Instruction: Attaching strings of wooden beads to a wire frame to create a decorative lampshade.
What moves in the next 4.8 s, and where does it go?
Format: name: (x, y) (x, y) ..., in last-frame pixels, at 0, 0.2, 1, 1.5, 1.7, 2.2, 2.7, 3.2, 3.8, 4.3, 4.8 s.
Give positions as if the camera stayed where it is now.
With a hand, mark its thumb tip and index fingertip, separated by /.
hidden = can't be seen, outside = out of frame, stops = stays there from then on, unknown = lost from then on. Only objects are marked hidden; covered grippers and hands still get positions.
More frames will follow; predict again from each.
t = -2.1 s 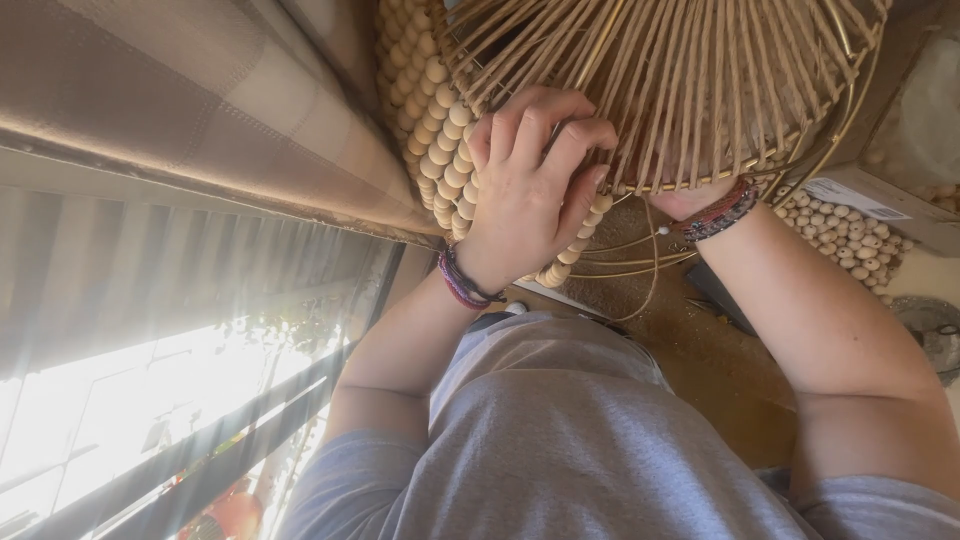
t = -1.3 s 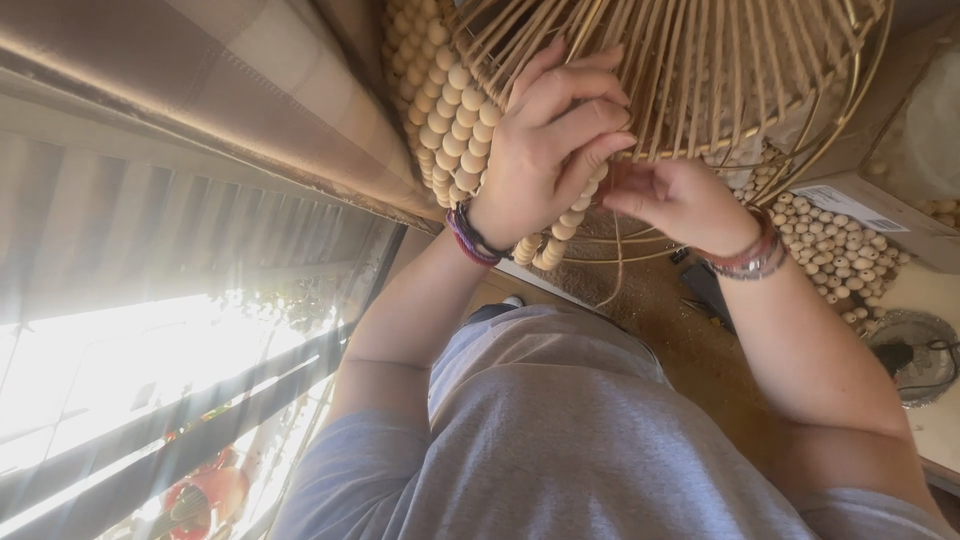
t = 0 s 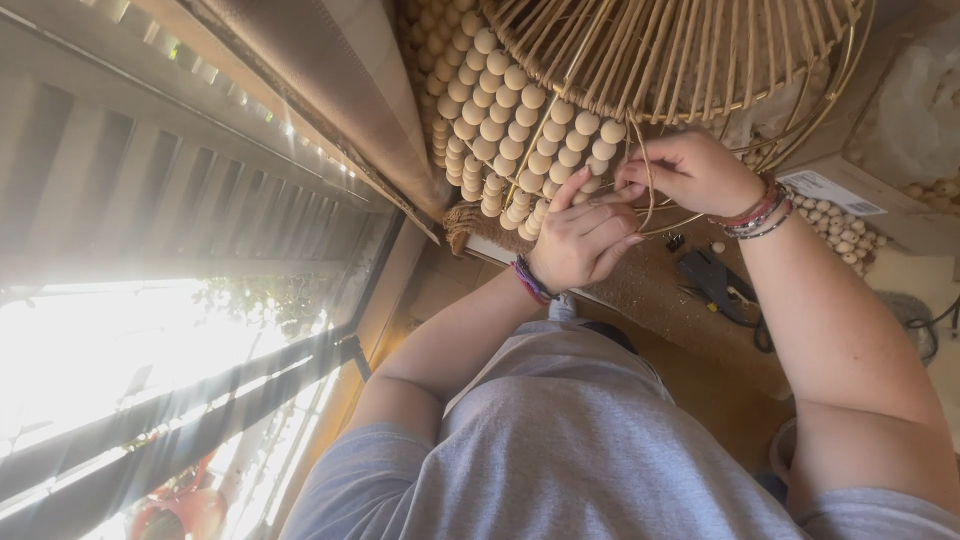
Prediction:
long tan twine: (650, 187) (641, 187) (590, 224) (569, 276) (565, 271) (572, 259) (546, 255) (583, 243) (556, 248) (577, 259) (587, 266)
left hand: (638, 234)/(631, 231) (634, 232)/(629, 231) (587, 256)/(614, 264) (513, 369)/(539, 395) (551, 257)/(586, 279) (629, 145)/(634, 142) (496, 312)/(504, 316) (569, 209)/(544, 215) (478, 216)/(481, 153) (478, 254)/(467, 264) (547, 145)/(531, 99)
right hand: (621, 173)/(621, 182) (619, 158)/(625, 177) (611, 167)/(614, 185) (612, 155)/(617, 177) (609, 151)/(613, 174) (601, 156)/(607, 180) (607, 146)/(607, 167) (604, 146)/(608, 169) (604, 145)/(606, 166) (601, 149)/(600, 168) (591, 154)/(610, 172)

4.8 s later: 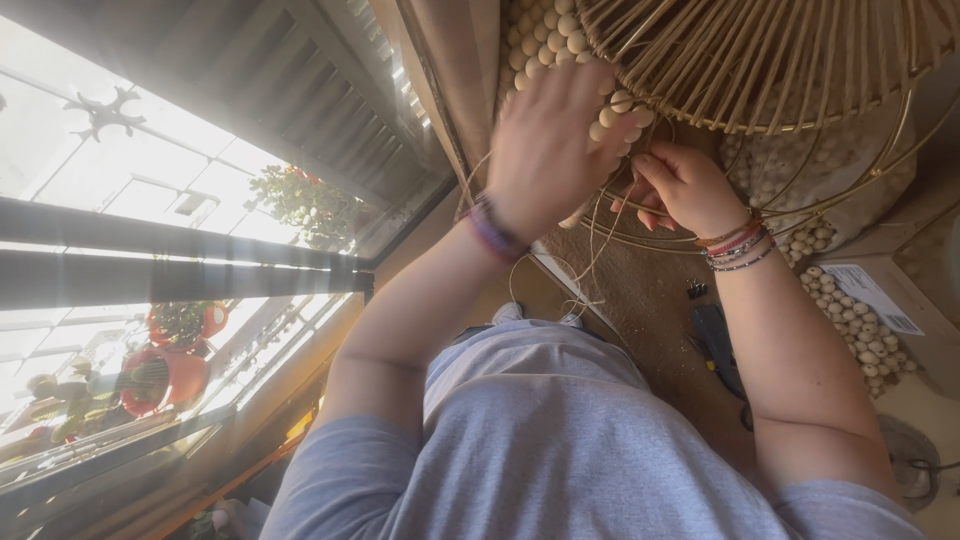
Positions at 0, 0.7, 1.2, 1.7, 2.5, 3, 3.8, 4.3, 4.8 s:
long tan twine: (591, 255) (590, 252) (591, 247) (588, 251) (605, 240) (596, 257) (597, 251) (596, 266) (601, 254)
left hand: (590, 125)/(591, 79) (523, 189)/(508, 186) (606, 131)/(583, 87) (514, 96)/(495, 129) (600, 109)/(569, 130) (610, 157)/(590, 161) (586, 168)/(542, 141) (657, 90)/(602, 127) (564, 193)/(526, 169)
right hand: (634, 159)/(645, 182) (636, 161)/(631, 184) (628, 166)/(625, 189) (637, 160)/(629, 183) (627, 165)/(623, 187) (630, 166)/(618, 187) (625, 171)/(610, 187) (625, 170)/(615, 190) (631, 167)/(614, 176)

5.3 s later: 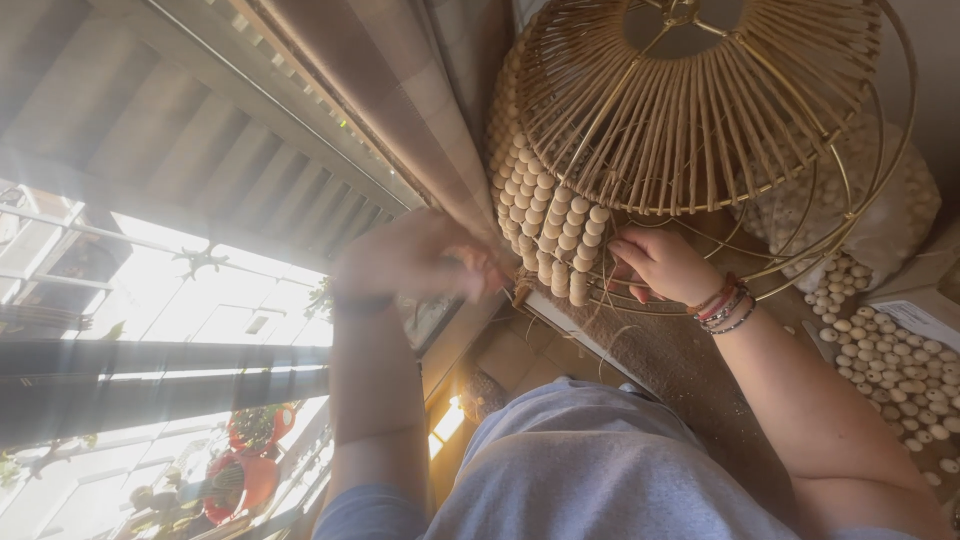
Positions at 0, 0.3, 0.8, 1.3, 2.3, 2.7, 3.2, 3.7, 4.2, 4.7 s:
left hand: (507, 291)/(497, 307) (612, 206)/(582, 251) (614, 173)/(595, 246) (548, 208)/(538, 261) (533, 312)/(520, 272) (530, 277)/(535, 287) (584, 221)/(578, 261) (623, 178)/(608, 238) (542, 175)/(567, 257) (486, 278)/(486, 312)

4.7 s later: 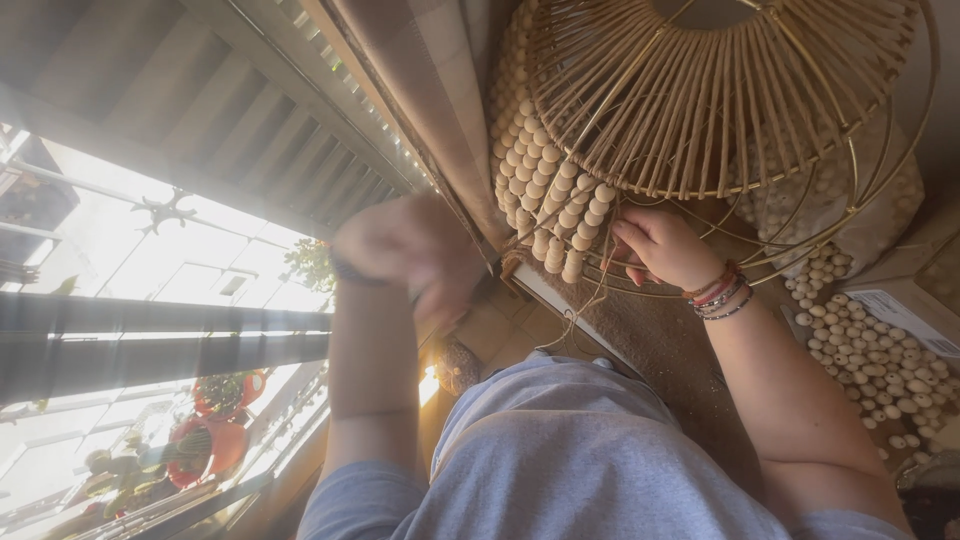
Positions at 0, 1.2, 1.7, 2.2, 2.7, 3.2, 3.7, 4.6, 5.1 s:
left hand: (493, 254)/(488, 290) (584, 211)/(547, 256) (631, 145)/(595, 219) (538, 173)/(547, 222) (456, 270)/(463, 294) (558, 215)/(527, 243) (592, 94)/(598, 206) (611, 57)/(592, 149) (531, 212)/(531, 209)

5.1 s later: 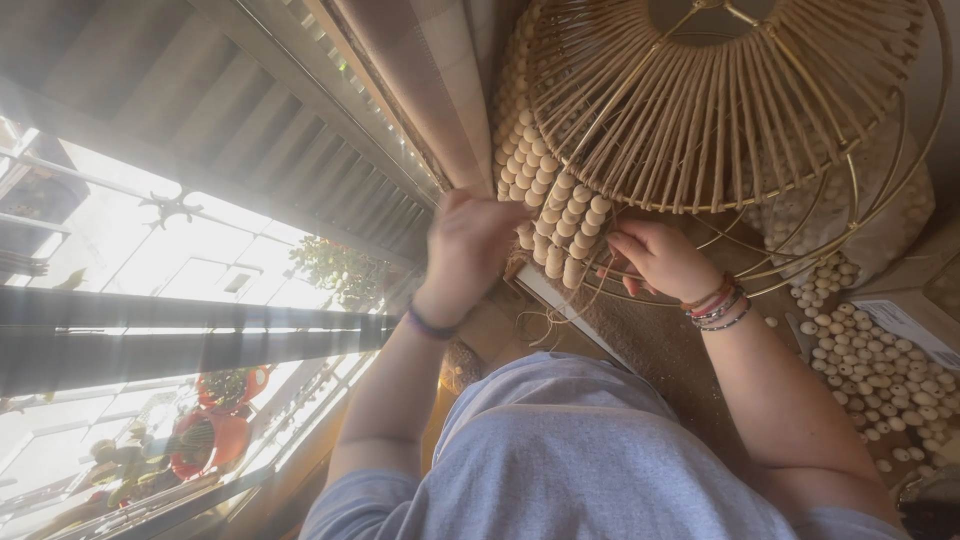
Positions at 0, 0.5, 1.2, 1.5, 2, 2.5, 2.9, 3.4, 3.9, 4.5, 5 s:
long tan twine: (573, 307) (579, 306) (583, 298) (587, 300) (571, 300) (578, 302) (595, 306) (593, 306) (576, 309) (600, 295) (582, 301)
left hand: (532, 223)/(533, 220) (524, 194)/(536, 155) (587, 200)/(579, 171) (403, 150)/(397, 153) (388, 155)/(378, 140) (402, 152)/(400, 156) (552, 183)/(537, 188) (539, 177)/(527, 182) (532, 187)/(524, 183) (607, 194)/(637, 133) (623, 183)/(656, 140)

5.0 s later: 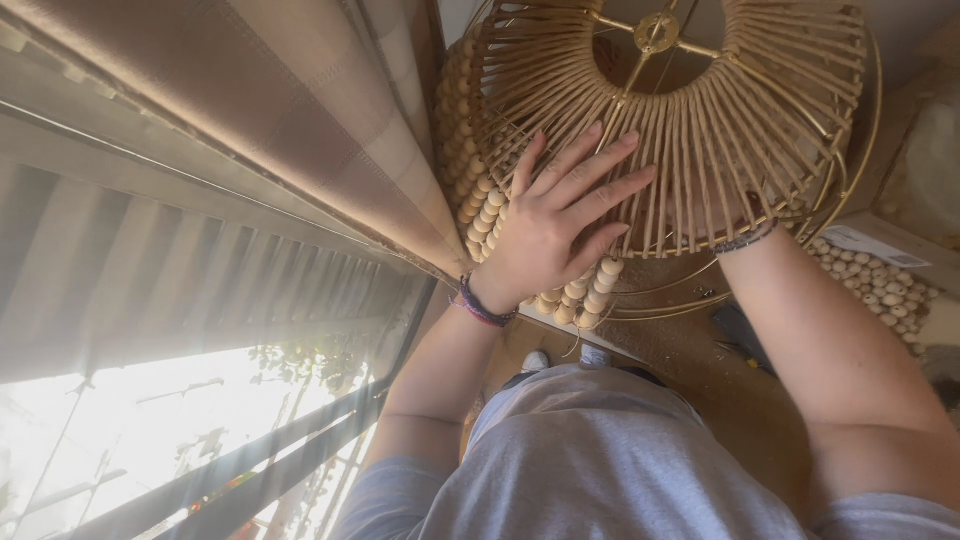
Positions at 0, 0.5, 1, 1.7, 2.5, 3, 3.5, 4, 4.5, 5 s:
long tan twine: (593, 327) (617, 303) (628, 307) (655, 251) (676, 293) (659, 300) (663, 300) (619, 333) (621, 340) (607, 352)
left hand: (627, 223)/(654, 174) (647, 222)/(646, 195) (677, 210)/(648, 194) (676, 263)/(676, 266) (671, 336)/(665, 348) (666, 345)/(663, 347) (666, 373)/(673, 373) (567, 402)/(600, 465) (593, 353)/(604, 346) (625, 245)/(622, 201)
right hand: (612, 239)/(612, 253) (641, 230)/(637, 225) (633, 248)/(627, 221) (654, 296)/(658, 296) (653, 278)/(638, 286) (624, 290)/(621, 297) (631, 280)/(642, 300) (652, 256)/(665, 297) (647, 255)/(663, 296) (628, 271)/(646, 307)

